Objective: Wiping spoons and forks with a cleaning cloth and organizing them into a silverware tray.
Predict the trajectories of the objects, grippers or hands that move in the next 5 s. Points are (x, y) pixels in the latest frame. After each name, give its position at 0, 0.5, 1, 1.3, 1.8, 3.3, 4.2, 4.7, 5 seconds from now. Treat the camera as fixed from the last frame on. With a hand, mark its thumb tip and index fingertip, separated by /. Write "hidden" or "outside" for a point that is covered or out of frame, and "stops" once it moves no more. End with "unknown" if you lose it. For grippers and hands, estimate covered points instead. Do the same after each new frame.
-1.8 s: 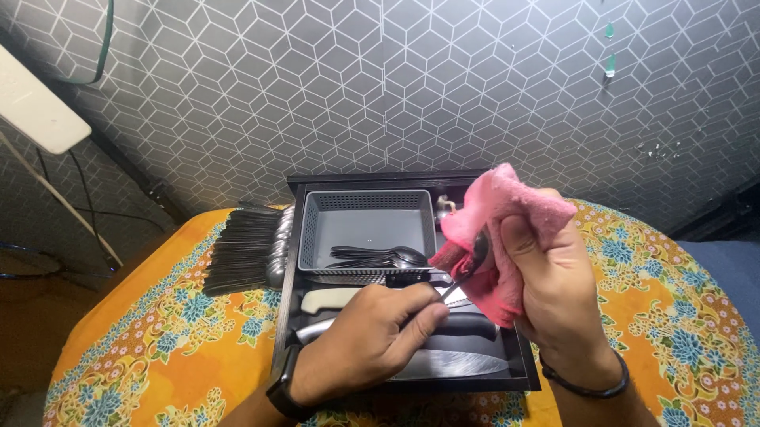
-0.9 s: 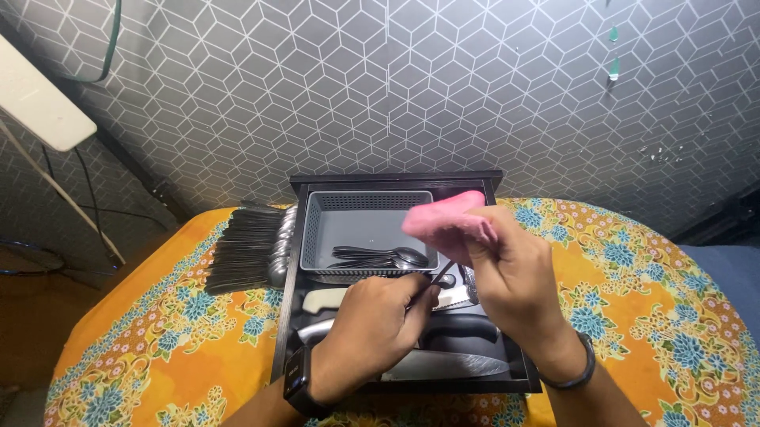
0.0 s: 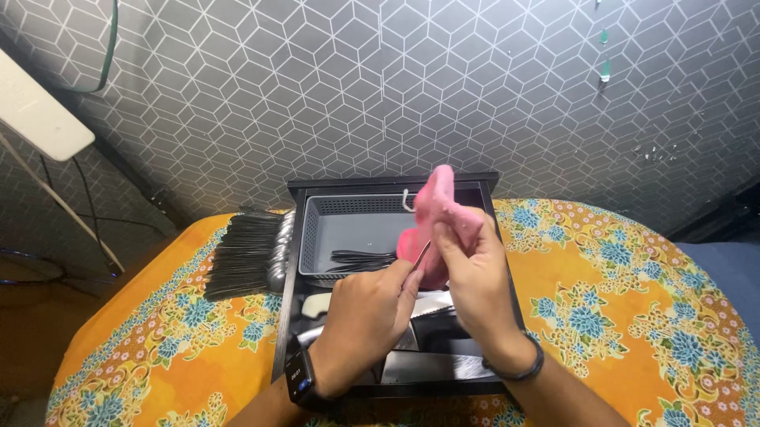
pink cleaning cloth: (437, 223) (450, 231) (451, 244) (468, 244) (467, 252) (476, 227) (475, 237) (454, 213) (453, 227)
metal spoon: (422, 257) (433, 262) (430, 273) (442, 276) (437, 284) (440, 283) (445, 280) (435, 273) (433, 280)
left hand: (420, 277)/(411, 281) (430, 286)/(418, 289) (429, 295)/(418, 298) (434, 303)/(423, 302) (435, 309)/(424, 307) (432, 311)/(425, 310) (432, 303)/(426, 304) (425, 298)/(420, 289) (423, 302)/(420, 293)
right hand: (437, 227)/(438, 213) (459, 224)/(449, 203) (475, 228)/(461, 208) (488, 217)/(469, 198) (480, 234)/(458, 221) (489, 241)/(469, 245) (494, 211)/(478, 192) (458, 236)/(453, 203) (456, 256)/(449, 244)

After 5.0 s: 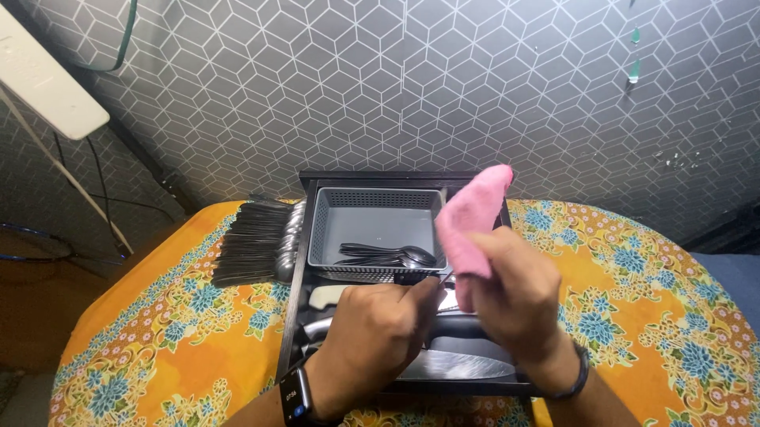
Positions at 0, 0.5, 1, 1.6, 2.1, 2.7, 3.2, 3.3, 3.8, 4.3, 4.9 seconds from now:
pink cleaning cloth: (470, 225) (481, 239) (495, 231) (502, 223) (494, 235) (482, 234) (482, 233) (498, 236) (524, 244) (514, 242) (496, 252)
metal spoon: (446, 279) hidden hidden hidden (466, 302) (465, 304) (463, 303) (467, 304) (506, 318) (493, 316) (474, 310)
left hand: (435, 301)/(433, 291) (440, 316)/(434, 312) (449, 324)/(443, 323) (430, 291)/(431, 268) (448, 313)/(451, 299) (446, 317)/(447, 304) (440, 310)/(438, 300) (444, 324)/(450, 304) (480, 351)/(476, 317) (472, 346)/(467, 313) (462, 331)/(458, 304)
right hand: (472, 255)/(466, 242) (482, 234)/(488, 241) (493, 240)/(492, 249) (514, 243)/(495, 189) (498, 243)/(486, 255) (479, 235)/(475, 239) (461, 247)/(459, 239) (500, 231)/(480, 234) (563, 258)/(552, 254) (553, 253)/(527, 253) (512, 264)/(494, 253)

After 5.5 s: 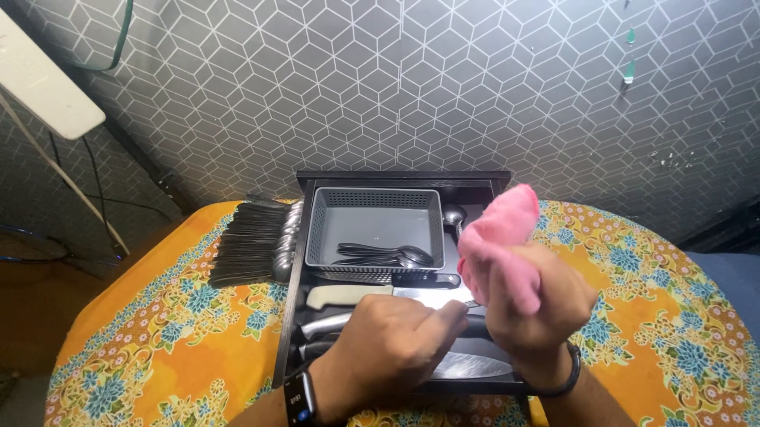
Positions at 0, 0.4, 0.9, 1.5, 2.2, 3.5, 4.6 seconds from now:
pink cleaning cloth: (499, 244) (489, 252) (495, 241) (500, 251) (486, 270) (502, 250) (510, 262)
metal spoon: (473, 305) (463, 306) (473, 304) hidden hidden hidden (473, 324)
left hand: (463, 329)/(454, 318) (458, 325)/(455, 305) (461, 332)/(452, 322) (466, 343)/(452, 332) (454, 326)/(458, 300) (464, 339)/(458, 317) (459, 342)/(444, 346)
right hand: (502, 254)/(489, 254) (502, 230)/(483, 237) (507, 238)/(489, 237) (528, 244)/(505, 240) (469, 275)/(472, 273) (522, 231)/(507, 231) (523, 212)/(502, 220)

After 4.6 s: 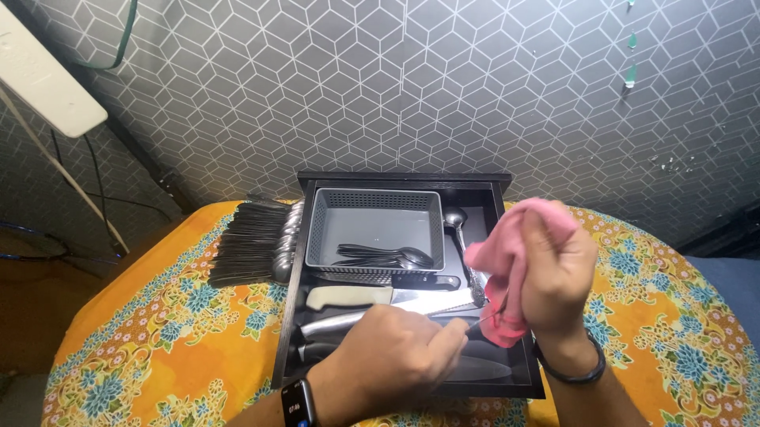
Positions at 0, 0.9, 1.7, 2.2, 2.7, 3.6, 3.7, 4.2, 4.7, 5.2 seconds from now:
pink cleaning cloth: (511, 263) (488, 229) (445, 261) (448, 274) (444, 269) (449, 280) (447, 292) (445, 263) (477, 241) (473, 249)
metal spoon: (474, 325) (466, 250) (428, 275) (444, 256) (446, 271) (432, 245) (427, 256) (442, 239) (483, 233) (481, 239)
left hand: (459, 343)/(445, 346) (439, 296)/(443, 260) (433, 290)/(434, 267) (445, 305)/(440, 276) (455, 322)/(459, 306) (456, 322)/(448, 312) (446, 319)/(437, 309) (444, 306)/(426, 295) (443, 311)/(434, 316) (441, 331)/(446, 315)
right hand: (524, 213)/(503, 221) (515, 206)/(499, 189) (462, 236)/(452, 214) (452, 245)/(432, 235) (458, 235)/(434, 228) (450, 249)/(428, 238) (445, 258)/(419, 247) (450, 244)/(430, 230) (511, 233)/(490, 207) (506, 222)/(477, 202)

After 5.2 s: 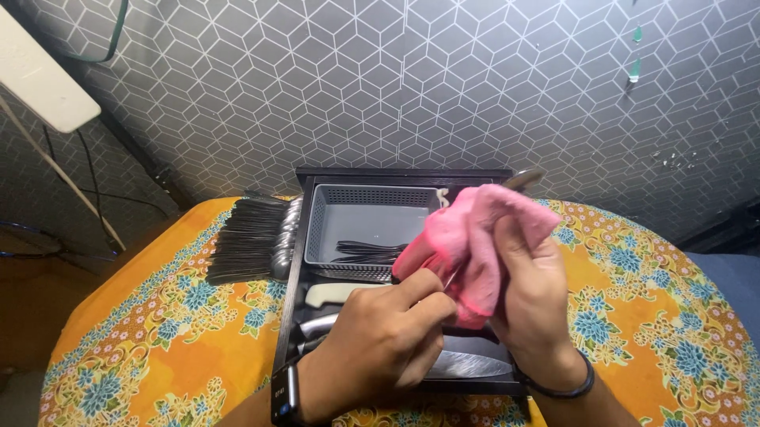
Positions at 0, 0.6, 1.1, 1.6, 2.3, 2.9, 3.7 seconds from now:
pink cleaning cloth: (473, 247) (422, 313) (415, 359) (399, 338) (409, 363) (498, 220) (500, 217)
metal spoon: (481, 237) (390, 223) (379, 267) (371, 266) (302, 211) (383, 223) (398, 241)
metal spoon: hidden hidden (326, 329) (330, 315) (328, 281) hidden hidden
left hand: (440, 331)/(446, 314) (383, 245)/(362, 231) (383, 268)/(391, 233) (348, 213)/(350, 219) (285, 183)/(301, 200) (381, 222)/(378, 227) (402, 235)/(420, 235)
right hand: (506, 220)/(476, 199) (439, 279)/(417, 266) (418, 347)/(384, 344) (409, 333)/(376, 331) (444, 383)/(402, 387) (507, 187)/(497, 182) (507, 186)/(496, 181)

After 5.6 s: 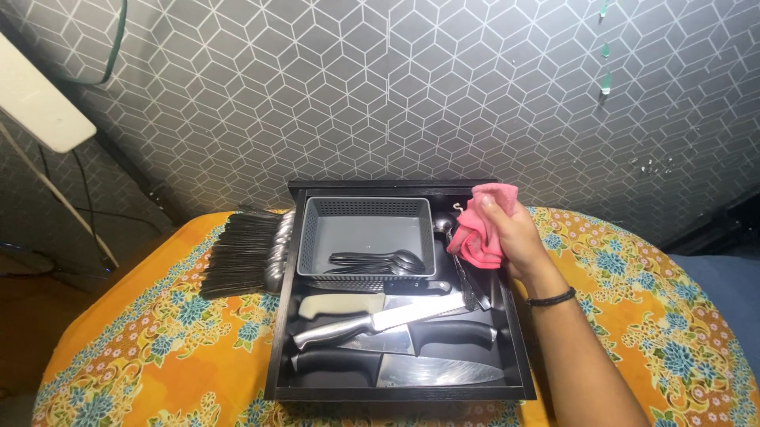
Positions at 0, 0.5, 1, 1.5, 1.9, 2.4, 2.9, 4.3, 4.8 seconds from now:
pink cleaning cloth: (481, 228) (376, 314) (423, 310) (405, 324) (545, 194) (454, 228) (474, 239) (509, 245) (514, 249)
metal spoon: hidden hidden hidden (389, 244) (379, 232) (413, 257) (452, 285) (470, 309) (476, 309)
left hand: (302, 423)/outside (310, 239)/(336, 286) (387, 230)/(399, 211) (382, 219)/(399, 228) (379, 223)/(391, 224) (412, 298)/(441, 258) (439, 297)/(421, 300) (461, 328)/(448, 305) (459, 328)/(455, 300)
right hand: (486, 199)/(477, 193) (389, 358)/(362, 329) (419, 273)/(395, 269) (397, 297)/(376, 279) (581, 205)/(575, 172) (463, 241)/(460, 230) (501, 226)/(484, 218) (541, 259)/(525, 259) (551, 238)/(524, 237)

